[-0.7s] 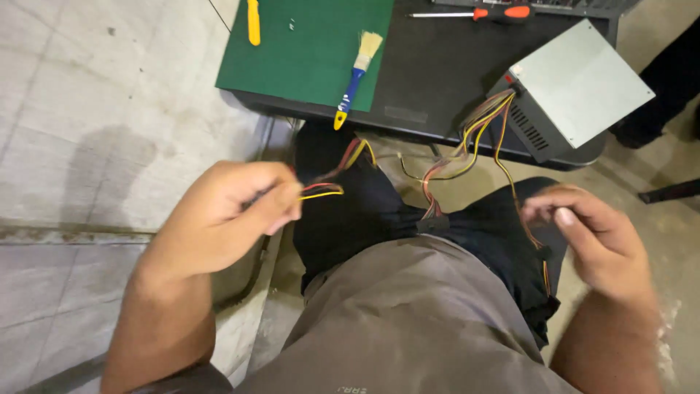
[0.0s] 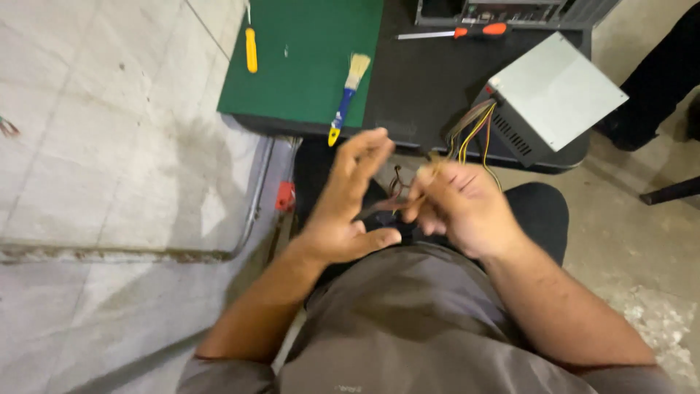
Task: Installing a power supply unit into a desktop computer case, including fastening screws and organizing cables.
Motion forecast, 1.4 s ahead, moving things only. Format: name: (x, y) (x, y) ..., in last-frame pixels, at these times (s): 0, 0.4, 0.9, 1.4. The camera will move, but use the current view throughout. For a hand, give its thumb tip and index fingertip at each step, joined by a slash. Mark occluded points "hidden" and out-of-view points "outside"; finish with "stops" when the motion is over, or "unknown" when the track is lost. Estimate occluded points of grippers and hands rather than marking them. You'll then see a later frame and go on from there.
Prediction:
bundle of multicolored power supply cables: (421, 181) (424, 190) (406, 200) (402, 200)
left hand: (399, 236)/(394, 146) (315, 166)/(362, 200) (282, 155)/(322, 188) (290, 154)/(334, 174)
right hand: (423, 171)/(415, 189) (407, 198)/(397, 221) (424, 219)/(415, 215) (363, 190)/(359, 173)

